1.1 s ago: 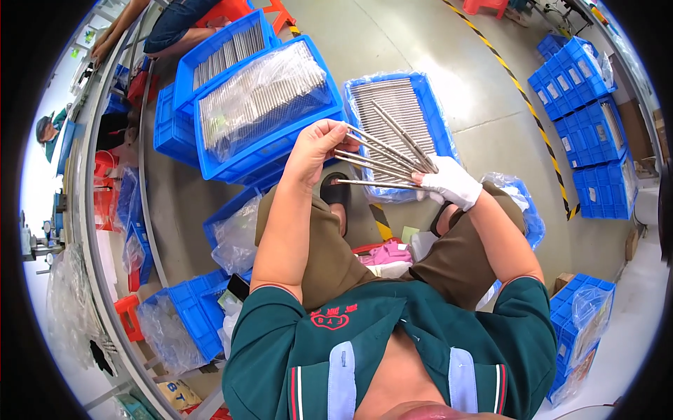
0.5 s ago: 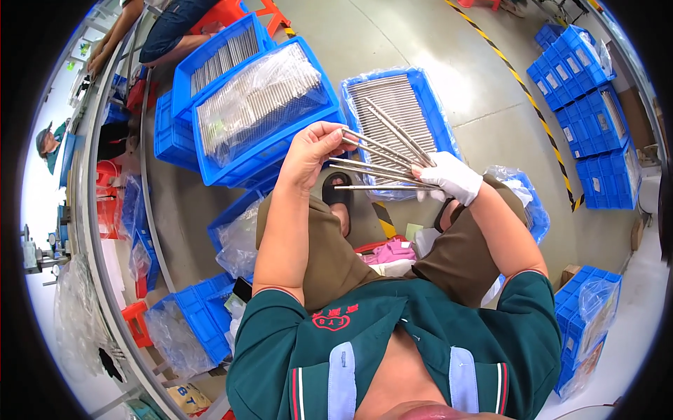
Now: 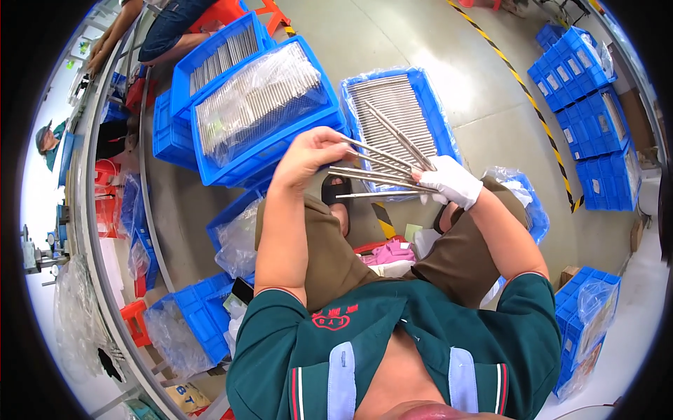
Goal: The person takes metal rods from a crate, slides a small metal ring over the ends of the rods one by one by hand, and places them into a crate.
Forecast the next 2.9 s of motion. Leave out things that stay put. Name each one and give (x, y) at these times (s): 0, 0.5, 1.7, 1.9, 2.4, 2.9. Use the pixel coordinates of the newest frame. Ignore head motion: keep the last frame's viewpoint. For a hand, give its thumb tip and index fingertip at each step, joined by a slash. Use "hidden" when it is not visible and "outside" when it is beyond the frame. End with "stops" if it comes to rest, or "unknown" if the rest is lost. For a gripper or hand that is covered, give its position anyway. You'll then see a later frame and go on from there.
bunch of metal rods: (389, 166) (388, 165) (377, 186) (377, 187) (379, 186) (383, 169)
small metal ring: (343, 132) (343, 134) (327, 133) (345, 132) (351, 128) (357, 123)
left hand: (347, 144)/(348, 139) (344, 134)/(346, 129) (332, 130)/(338, 126) (340, 128)/(350, 128) (332, 128)/(339, 123) (344, 115)/(360, 117)
right hand: (414, 172)/(420, 185) (412, 173)/(420, 184) (406, 193)/(405, 215) (405, 195)/(404, 214) (407, 196)/(408, 211) (406, 194)/(413, 178)

